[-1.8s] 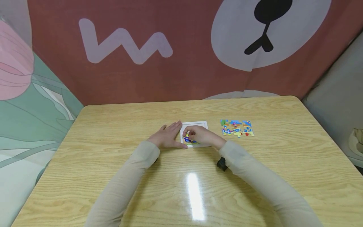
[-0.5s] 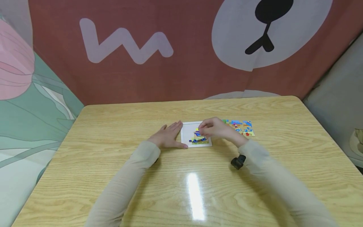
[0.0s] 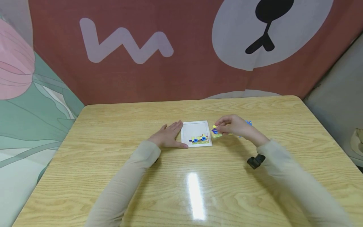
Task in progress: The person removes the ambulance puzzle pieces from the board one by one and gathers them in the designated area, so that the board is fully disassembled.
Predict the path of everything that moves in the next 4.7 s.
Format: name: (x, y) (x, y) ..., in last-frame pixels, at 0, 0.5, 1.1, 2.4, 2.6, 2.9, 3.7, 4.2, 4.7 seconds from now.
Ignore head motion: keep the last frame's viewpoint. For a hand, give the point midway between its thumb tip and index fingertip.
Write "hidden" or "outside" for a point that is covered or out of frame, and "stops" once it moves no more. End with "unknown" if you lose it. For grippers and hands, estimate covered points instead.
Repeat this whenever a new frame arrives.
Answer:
yellow puzzle piece with dark blue stripe: (216, 132) (227, 136) (229, 141) stops
right hand: (217, 128) (229, 133) (232, 137) (232, 136) (229, 133) (219, 130) (199, 139) stops

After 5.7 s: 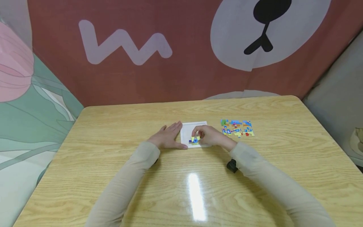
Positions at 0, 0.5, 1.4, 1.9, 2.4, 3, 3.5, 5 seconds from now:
yellow wheel puzzle piece with dark blue tab: (195, 141) (195, 141) (214, 131) (229, 128) (239, 133) (241, 139) stops
right hand: (198, 140) (197, 140) (218, 131) (234, 128) (243, 131) (246, 137) (247, 139) (244, 141)

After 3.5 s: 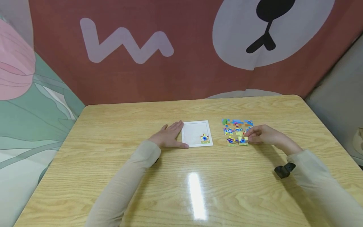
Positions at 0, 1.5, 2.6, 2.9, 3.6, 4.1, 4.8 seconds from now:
right hand: (249, 139) (246, 141) (221, 129) (210, 132) (206, 141) (206, 141) (207, 137)

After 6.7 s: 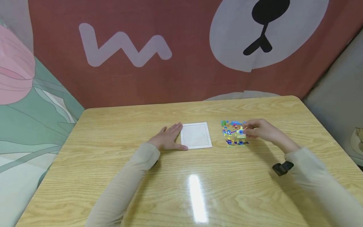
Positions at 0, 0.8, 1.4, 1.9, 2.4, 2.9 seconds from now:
yellow corner puzzle piece with blue wheel: (241, 132) (252, 139) stops
right hand: (244, 130) (256, 136) stops

